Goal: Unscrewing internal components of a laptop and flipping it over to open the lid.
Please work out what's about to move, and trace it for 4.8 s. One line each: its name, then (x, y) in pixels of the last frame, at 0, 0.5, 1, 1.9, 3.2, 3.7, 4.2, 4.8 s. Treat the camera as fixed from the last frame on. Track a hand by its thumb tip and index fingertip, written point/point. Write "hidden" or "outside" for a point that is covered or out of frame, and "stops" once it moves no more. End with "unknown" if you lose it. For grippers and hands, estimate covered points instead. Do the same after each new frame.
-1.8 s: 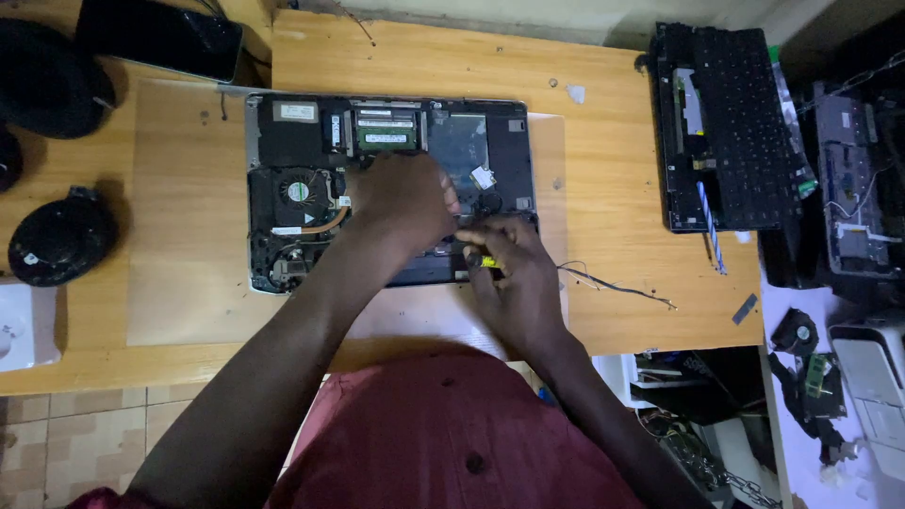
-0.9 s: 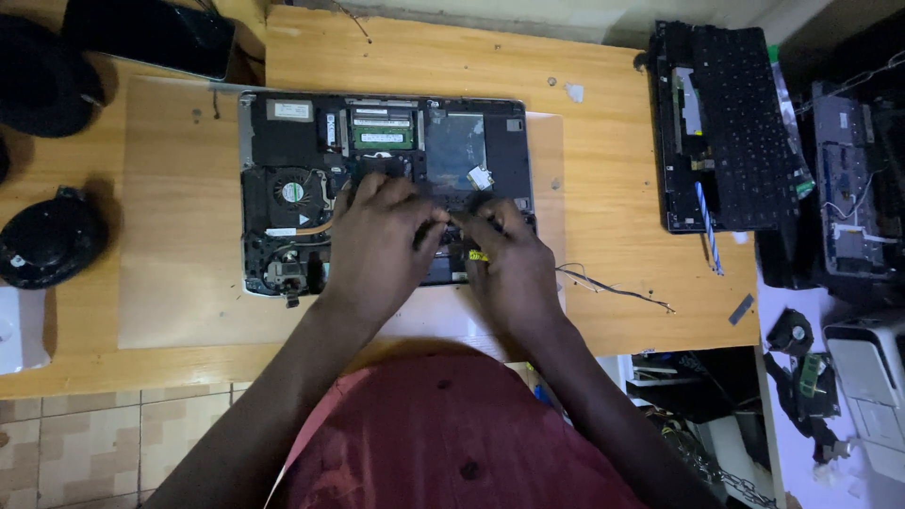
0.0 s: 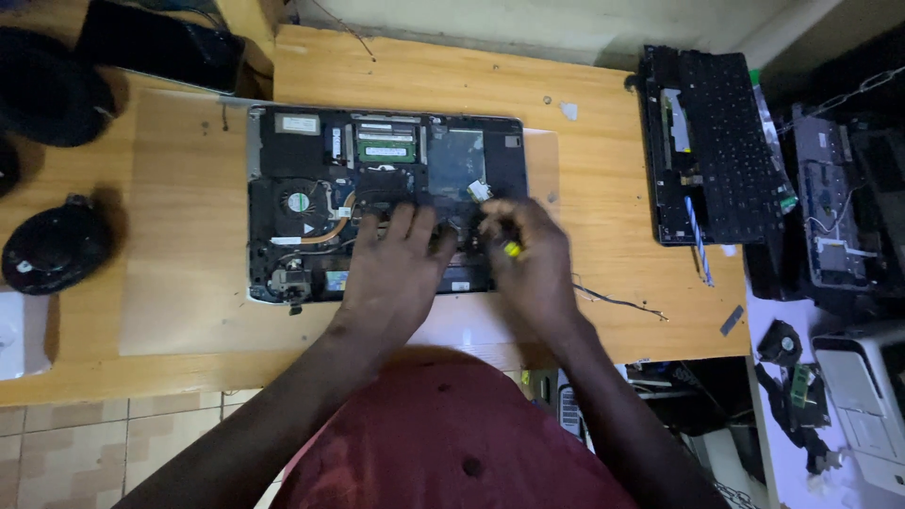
yellow screwdriver: (512, 249) (501, 183) (477, 174) (481, 172) (493, 222) stops
small white-labelled wireless card: (479, 191) (470, 191) (456, 187) (456, 180) (458, 231) stops
left hand: (423, 271)/(449, 249) (452, 233)/(442, 232) (445, 234)/(438, 227) (443, 235)/(439, 230) (443, 267)/(441, 230) stops
right hand: (495, 229)/(487, 206) (476, 192)/(490, 182) (461, 181)/(473, 173) (454, 190)/(467, 167) (460, 223)/(459, 224) (459, 221)/(460, 217) stops

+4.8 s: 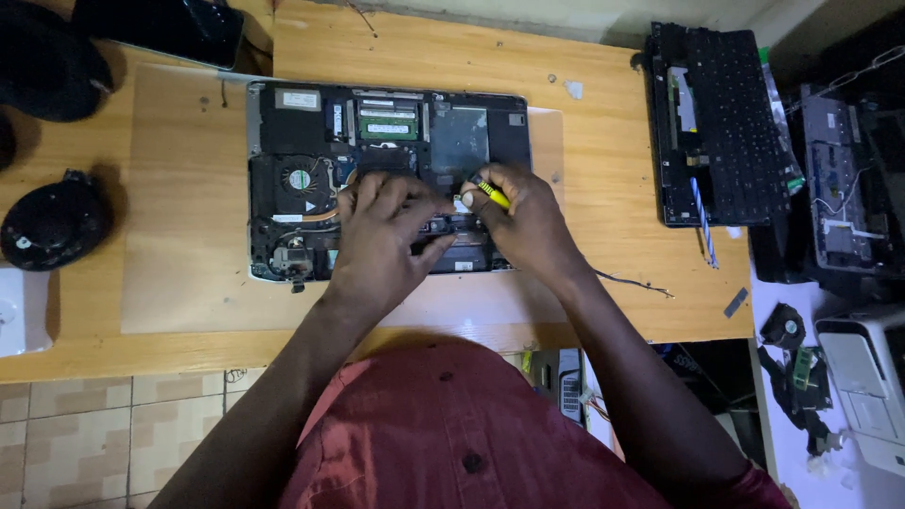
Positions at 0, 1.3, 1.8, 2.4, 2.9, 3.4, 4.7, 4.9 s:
yellow screwdriver: (495, 195) (488, 209) (478, 230) (530, 174) (536, 138) (522, 130) (512, 180) (513, 179)
right hand: (470, 192)/(470, 191) (475, 208)/(473, 202) (485, 231)/(464, 206) (513, 161)/(499, 178) (544, 120)/(541, 133) (529, 117)/(539, 118) (521, 166)/(527, 164) (520, 168)/(526, 164)

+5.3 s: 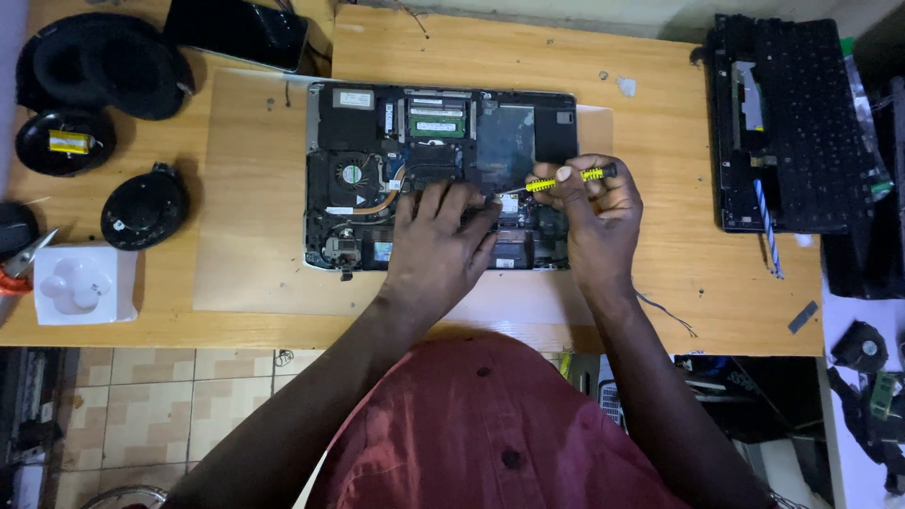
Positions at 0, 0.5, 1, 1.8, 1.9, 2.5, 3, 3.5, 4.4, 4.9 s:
yellow screwdriver: (557, 181) (563, 180) (569, 189) (570, 190) (569, 192) (573, 194) (562, 181) (548, 181) (530, 176) (526, 178)
left hand: (493, 239)/(494, 213) (501, 218)/(495, 205) (497, 209)/(492, 204) (503, 210)/(496, 210) (503, 209)/(494, 208) (501, 213)/(493, 206) (507, 241)/(495, 208) (504, 242)/(496, 210) stops
right hand: (563, 169)/(569, 165) (576, 166)/(581, 164) (580, 172)/(584, 176) (579, 174)/(584, 176) (570, 177)/(578, 178) (576, 191)/(595, 166) (560, 182)/(574, 152) (544, 184)/(552, 157) (524, 185)/(519, 161) (521, 191)/(517, 171)

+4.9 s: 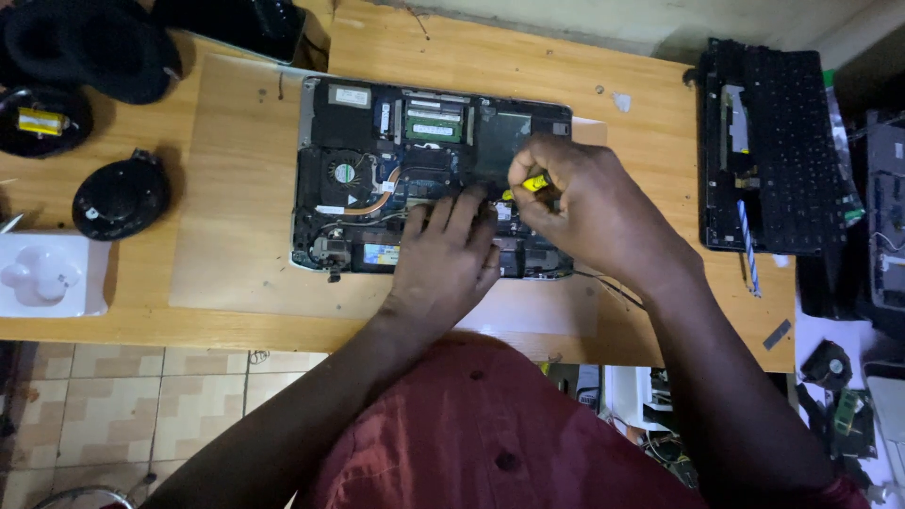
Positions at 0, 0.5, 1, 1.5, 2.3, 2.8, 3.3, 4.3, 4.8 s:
left hand: (494, 248)/(490, 214) (490, 249)/(489, 223) (487, 250)/(489, 223) (488, 248)/(490, 222) (486, 252)/(490, 225) (484, 251)/(490, 223) (483, 251)/(492, 221) (489, 216)/(481, 211) (489, 218)/(479, 210)
right hand: (522, 199)/(519, 179) (522, 208)/(511, 188) (513, 200)/(509, 182) (505, 180)/(515, 175) (510, 182)/(518, 184) (510, 187)/(514, 182) (515, 199)/(512, 186) (517, 189)/(515, 180) (525, 209)/(516, 180)

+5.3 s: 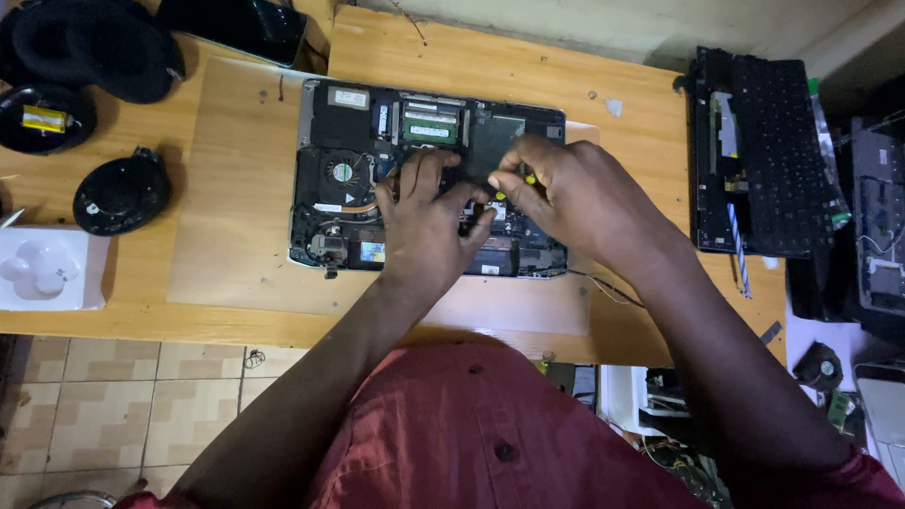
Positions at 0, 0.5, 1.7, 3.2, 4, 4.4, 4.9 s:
yellow screwdriver: (518, 185) (513, 187) (506, 184) (480, 254) (375, 256) (388, 253) (383, 244)
left hand: (485, 218)/(475, 208) (486, 217)/(476, 209) (483, 218)/(473, 209) (401, 257)/(407, 249) (329, 266)/(314, 256) (336, 273)/(321, 251) (273, 252)/(270, 234)
right hand: (509, 182)/(507, 174) (510, 173)/(504, 165) (505, 176)/(497, 154) (464, 256)/(455, 243) (348, 268)/(337, 240) (358, 252)/(344, 234) (357, 242)/(344, 227)

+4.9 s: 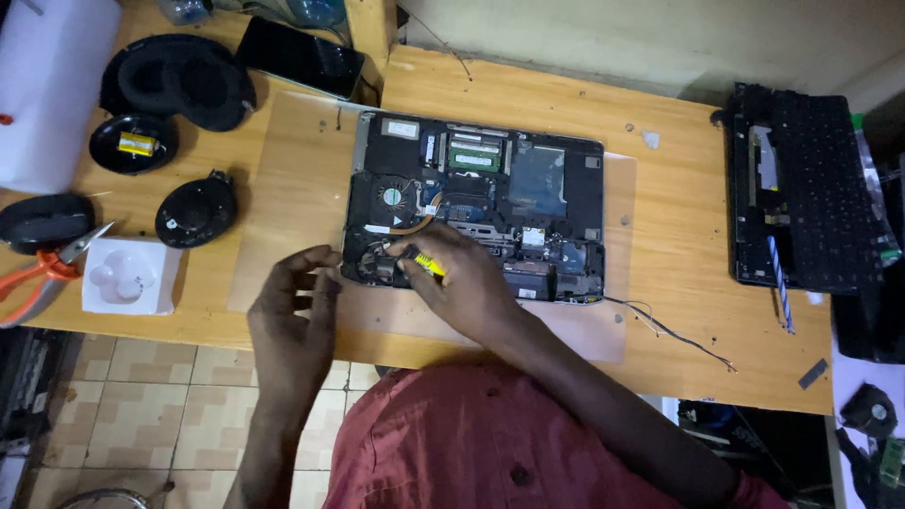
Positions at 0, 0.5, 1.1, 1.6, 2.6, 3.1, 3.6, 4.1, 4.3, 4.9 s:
yellow screwdriver: (428, 264) (428, 256) (426, 260) (395, 282) (391, 262) (385, 265) (391, 265) (380, 234) (377, 233) (390, 258)
left hand: (329, 268)/(327, 252) (357, 289)/(333, 263) (355, 279)/(341, 262) (340, 286)/(340, 286) (359, 287)/(348, 291) (364, 294)/(345, 266) (375, 302)/(352, 275) (355, 301)/(342, 271) (350, 289)/(344, 277) (363, 291)/(346, 274)
right hand: (405, 262)/(393, 248) (403, 250)/(393, 239) (403, 258)/(390, 250) (381, 287)/(381, 276) (363, 269)/(360, 250) (366, 270)/(367, 254) (378, 267)/(368, 253) (357, 258)/(368, 248) (359, 246)/(373, 249) (373, 260)/(373, 250)

